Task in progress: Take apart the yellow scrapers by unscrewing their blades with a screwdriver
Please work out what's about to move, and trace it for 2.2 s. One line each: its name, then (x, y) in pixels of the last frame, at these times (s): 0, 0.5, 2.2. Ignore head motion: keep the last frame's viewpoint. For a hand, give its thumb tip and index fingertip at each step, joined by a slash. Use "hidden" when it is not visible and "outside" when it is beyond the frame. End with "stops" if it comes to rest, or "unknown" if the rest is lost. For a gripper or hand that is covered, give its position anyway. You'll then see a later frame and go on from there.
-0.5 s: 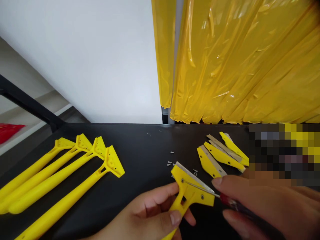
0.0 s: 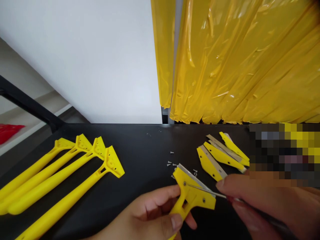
yellow long-handled scraper: (182, 207) (166, 194) (149, 175)
yellow clamp plate with blade: (195, 187) (189, 182) (242, 156)
left hand: (186, 216)/(190, 195) (168, 207)/(184, 183) (148, 181)/(165, 158)

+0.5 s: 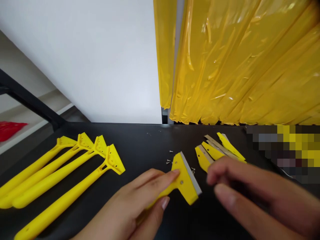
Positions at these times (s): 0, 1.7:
yellow long-handled scraper: (165, 189) (149, 172)
yellow clamp plate with blade: (186, 177) (237, 155)
left hand: (166, 201)/(181, 178) (148, 178)/(164, 156)
right hand: (201, 188)/(202, 196) (228, 144)/(222, 124)

